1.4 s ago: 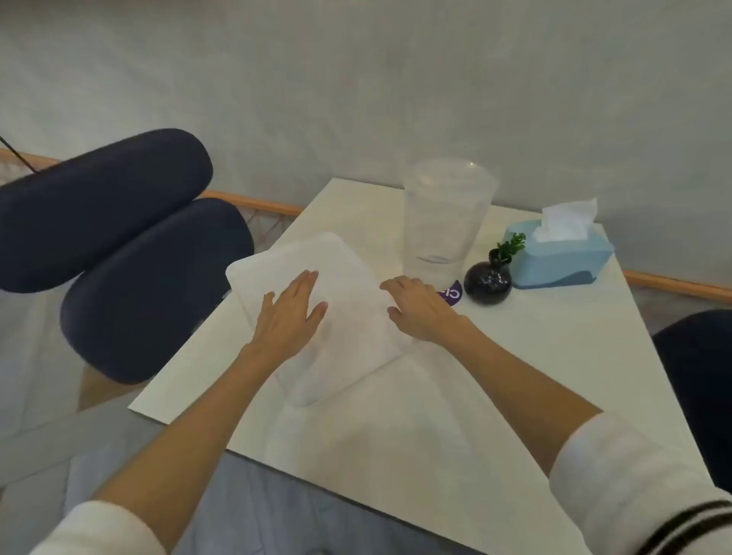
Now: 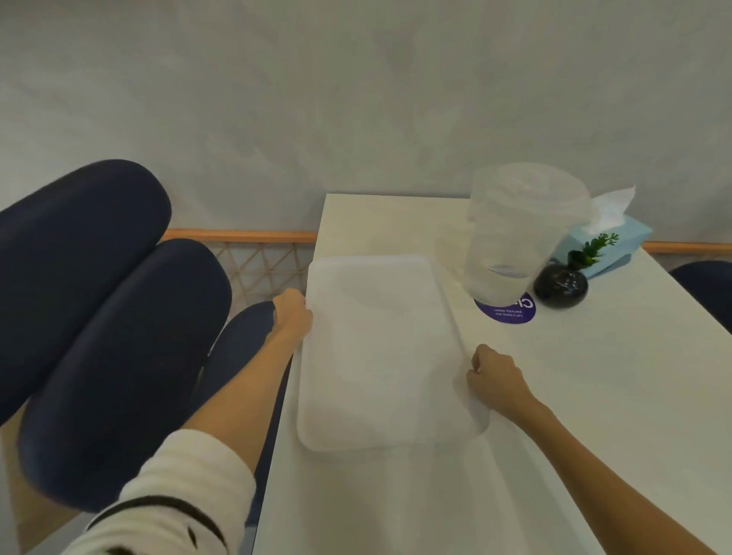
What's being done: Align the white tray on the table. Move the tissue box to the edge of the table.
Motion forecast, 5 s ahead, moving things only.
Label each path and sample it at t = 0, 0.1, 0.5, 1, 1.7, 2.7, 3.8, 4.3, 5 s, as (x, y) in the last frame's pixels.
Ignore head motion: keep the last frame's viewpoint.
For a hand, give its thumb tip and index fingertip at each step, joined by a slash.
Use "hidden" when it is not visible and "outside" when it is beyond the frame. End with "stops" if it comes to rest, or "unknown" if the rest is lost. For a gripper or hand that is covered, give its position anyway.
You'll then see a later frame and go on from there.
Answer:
white plastic tray: (382, 349) (382, 347) (382, 342) (378, 337) (377, 336) (308, 343) stops
light blue tissue box: (606, 244) (606, 244) (606, 244) (606, 244) (606, 244) (606, 244) (621, 228) (610, 216) (611, 210)
left hand: (299, 315)/(305, 317) (302, 311)/(308, 312) (307, 328)/(305, 320) (305, 328)/(304, 327) (305, 331)/(304, 331) outside (610, 221)/(583, 228) (593, 203)/(570, 211) (591, 199)/(567, 200)
right hand: (471, 367)/(474, 369) (467, 370)/(472, 372) (458, 362)/(462, 359) (457, 356)/(459, 352) (457, 357)/(462, 353) outside (661, 220)/(657, 212) (648, 211)/(645, 207) (649, 208)/(645, 197)

